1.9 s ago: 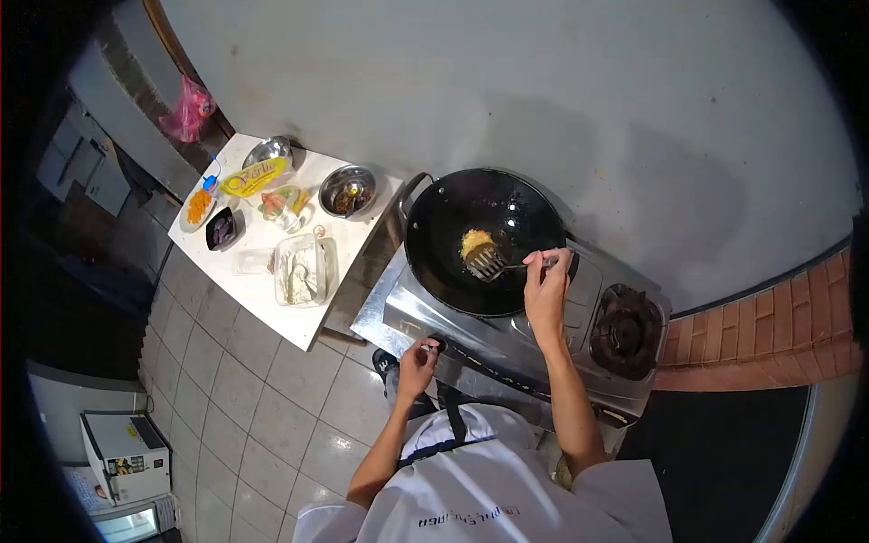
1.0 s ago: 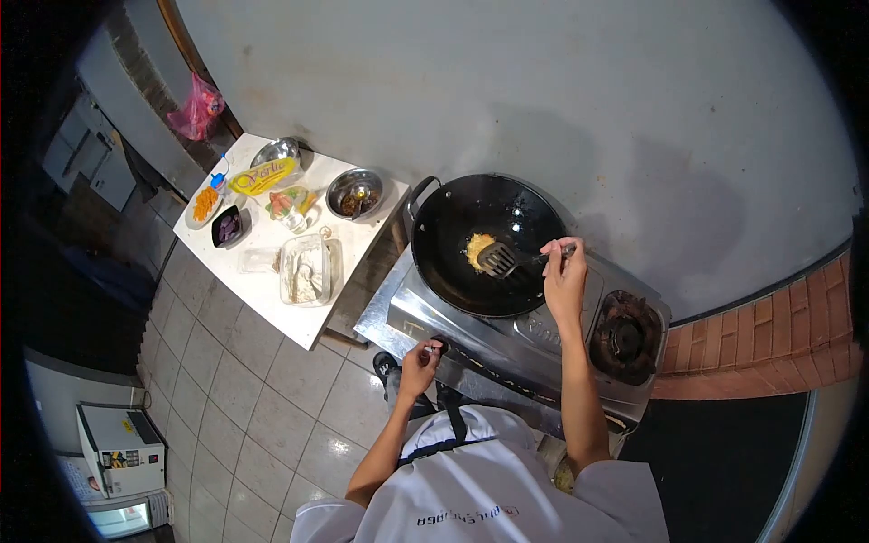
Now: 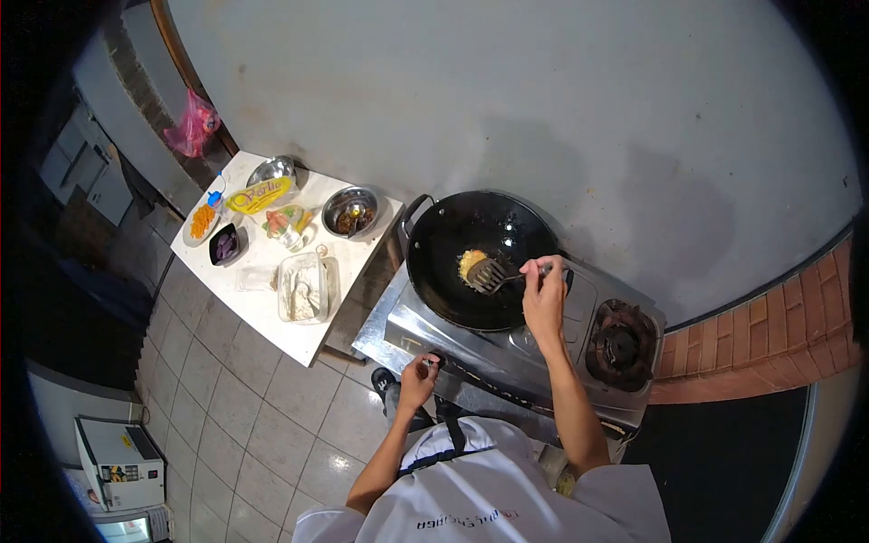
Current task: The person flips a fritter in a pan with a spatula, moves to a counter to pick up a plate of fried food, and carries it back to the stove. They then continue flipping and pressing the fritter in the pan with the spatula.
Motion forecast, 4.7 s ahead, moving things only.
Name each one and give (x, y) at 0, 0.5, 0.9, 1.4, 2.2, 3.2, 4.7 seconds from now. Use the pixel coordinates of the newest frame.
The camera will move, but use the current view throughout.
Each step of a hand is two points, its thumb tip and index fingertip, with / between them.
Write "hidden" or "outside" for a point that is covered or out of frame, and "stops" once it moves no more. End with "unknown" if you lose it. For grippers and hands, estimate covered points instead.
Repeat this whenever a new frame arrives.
slotted metal spatula: (512, 277) (517, 275) (497, 258) (488, 248) (508, 283) (520, 310) (504, 328)
small round yellow fritter: (472, 266) (472, 268) (457, 254) (467, 272) (467, 263) stops
left hand: (436, 363)/(436, 359) (436, 363)/(436, 360) (435, 364)/(436, 359) (435, 365)/(436, 360) (433, 363)/(435, 357) (424, 364)/(432, 357) (474, 497)/(477, 495)
right hand: (534, 262)/(537, 264) (535, 256)/(539, 256) (514, 241)/(518, 240) (495, 241)/(500, 237) (535, 278)/(532, 279) (517, 346)/(517, 333) outside

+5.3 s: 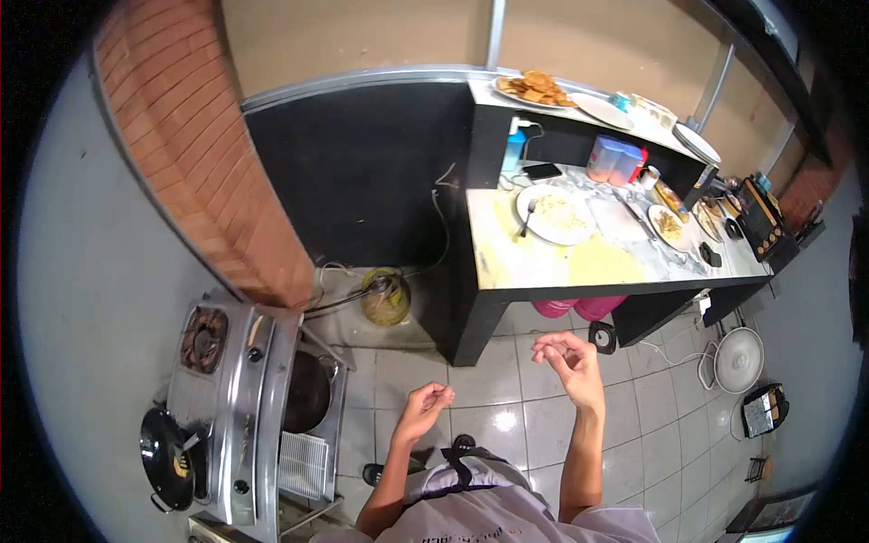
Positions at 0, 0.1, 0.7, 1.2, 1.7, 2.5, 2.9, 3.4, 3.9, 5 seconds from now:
left hand: (448, 393)/(450, 395) (462, 381)/(462, 376) (517, 278)/(519, 272) (574, 229)/(575, 226) (604, 210)/(603, 206) (603, 209)/(603, 207) (602, 208)/(602, 205) (604, 197)/(603, 193) (560, 112)/(538, 110) (545, 106)/(529, 107)
right hand: (543, 350)/(538, 342) (576, 347)/(570, 338) (588, 292)/(587, 288) (619, 209)/(615, 208) (642, 134)/(638, 138) (630, 121)/(635, 119) (630, 120)/(634, 119) (636, 122)/(641, 125) (627, 126)/(629, 127) (609, 138)/(609, 140)

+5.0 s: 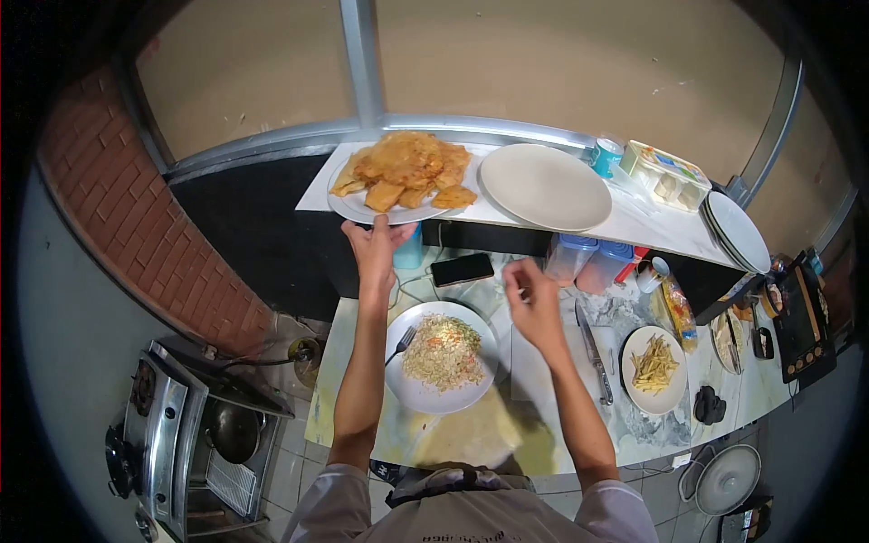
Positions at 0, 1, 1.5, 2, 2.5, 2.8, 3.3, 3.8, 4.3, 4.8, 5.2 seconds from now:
white plate of fried food: (399, 181) (397, 194) (380, 237) (335, 373) (253, 473) (226, 512) outside outside (174, 457) (133, 373) (133, 371)
large flat golden fritter: (406, 156) (402, 168) (385, 204) (334, 342) (244, 463) (218, 507) (179, 539) outside (171, 451) (128, 362) (128, 361)
small flat fried piece: (454, 198) (456, 210) (461, 250) (410, 347) (278, 446) (227, 485) (170, 513) (159, 540) (175, 436) (129, 334) (128, 332)
left hand: (383, 212)/(364, 213) (360, 225)/(351, 215) (350, 296)/(330, 274) (297, 460)/(297, 415) (225, 523)/(237, 496) outside/(223, 533) outside outside (162, 497)/(171, 484) (118, 404)/(128, 399) (118, 403)/(129, 402)
right hand: (509, 272)/(509, 274) (418, 220)/(436, 202) (428, 273)/(444, 247) (401, 384)/(403, 352) (298, 475)/(291, 441) (254, 507)/(241, 477) (195, 530)/(185, 514) outside/(173, 542) (199, 462)/(195, 442) (144, 352)/(144, 345) (142, 348)/(143, 344)

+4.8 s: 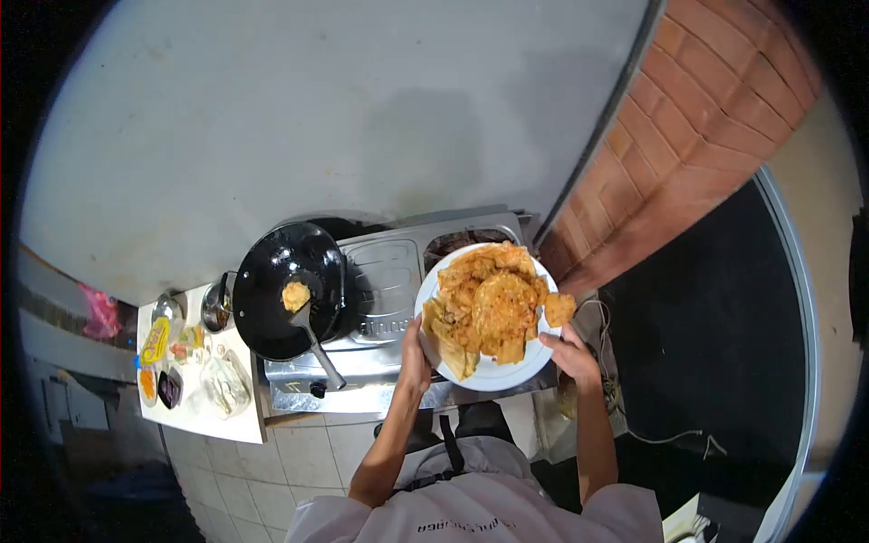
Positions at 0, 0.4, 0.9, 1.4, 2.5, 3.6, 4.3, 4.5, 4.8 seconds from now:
white plate of fried food: (487, 315) (474, 281) (469, 283) (469, 285) (471, 293) stops
large flat golden fritter: (504, 308) (486, 273) (481, 271) (481, 275) stops
small flat fried piece: (559, 310) (537, 284) (536, 281) (536, 285) (535, 294) stops
left hand: (417, 317)/(433, 311) (406, 285)/(417, 287) (406, 283)/(413, 296) (403, 284)/(409, 287) (410, 312)/(409, 305) (413, 316)/(415, 310) (418, 324)/(414, 318) stops
right hand: (542, 338)/(540, 312) (525, 294)/(523, 278) (518, 292)/(517, 280) (519, 294)/(517, 278) (537, 270)/(537, 274) (543, 291)/(547, 295) (481, 320)/(490, 310) stops

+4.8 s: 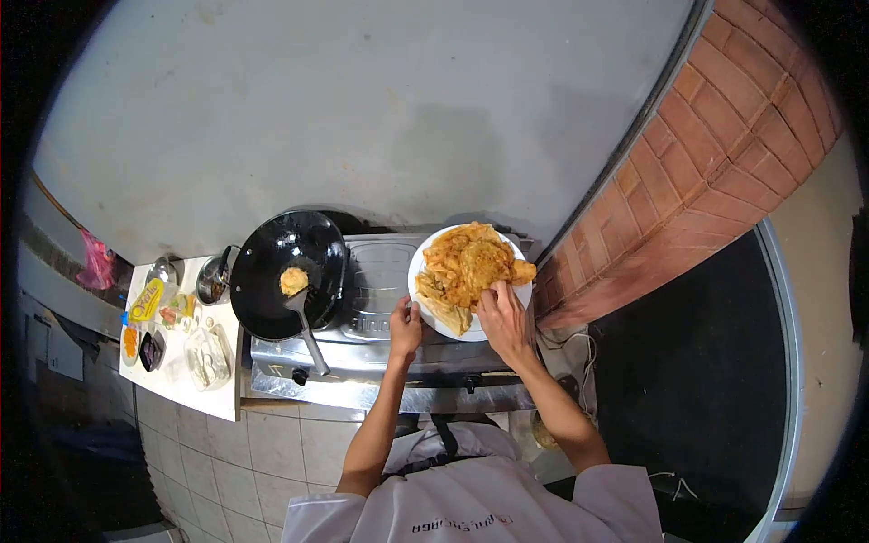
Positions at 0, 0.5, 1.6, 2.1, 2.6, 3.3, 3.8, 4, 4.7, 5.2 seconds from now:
white plate of fried food: (470, 281) (466, 284) (454, 304) (449, 313) (447, 316) stops
large flat golden fritter: (485, 263) hidden (464, 270) (446, 272) (443, 281) stops
small flat fried piece: (523, 273) (523, 273) (523, 273) (523, 273) (523, 273) (523, 273) (517, 280) (514, 284) (504, 296) (501, 297)
left hand: (416, 304)/(414, 295) (415, 306)/(414, 296) (403, 323)/(402, 312) (398, 329)/(397, 317) (396, 333)/(396, 322) (392, 336)/(394, 325) stops
right hand: (484, 303)/(487, 297) (497, 267)/(498, 260) (488, 257)/(490, 256) (471, 263)/(474, 260) (476, 276)/(479, 281) (470, 288)/(480, 299) (468, 294)/(480, 288) (466, 296)/(478, 288) (512, 328)/(524, 315) (500, 319)/(511, 307)

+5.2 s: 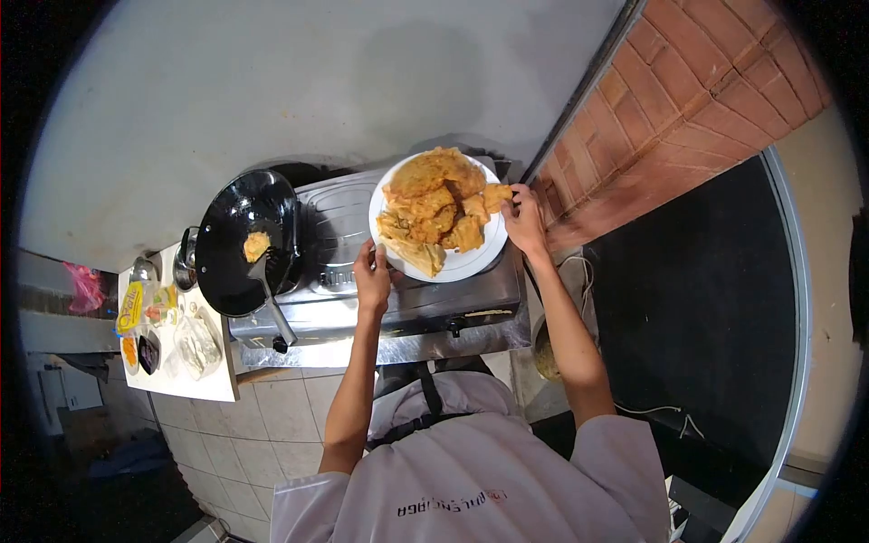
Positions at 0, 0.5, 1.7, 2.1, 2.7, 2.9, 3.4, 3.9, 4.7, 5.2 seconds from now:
slotted metal spatula: (270, 300) (270, 300) (260, 306) (254, 299) (236, 266) (237, 256) (244, 258) (246, 251) (239, 264) (246, 260)
white plate of fried food: (439, 217) (439, 219) (417, 222) stops
small flat fried piece: (497, 197) (498, 200) (473, 207) stops
left hand: (382, 244)/(378, 236) (381, 247)/(379, 238) (216, 402)/(233, 405) (148, 322)/(161, 317) (175, 257)/(176, 249) (179, 254)/(180, 252) (177, 255)/(179, 252) (168, 280)/(170, 275) (180, 250)/(180, 244) (182, 250)/(185, 246)
right hand: (502, 202)/(511, 188) (500, 210)/(516, 186) (284, 360)/(283, 312) (277, 333)/(273, 314) (233, 265)/(242, 271) (231, 246)/(242, 261) (237, 244)/(251, 256) (238, 235)/(252, 233) (237, 247)/(249, 259) (246, 248)/(259, 258)

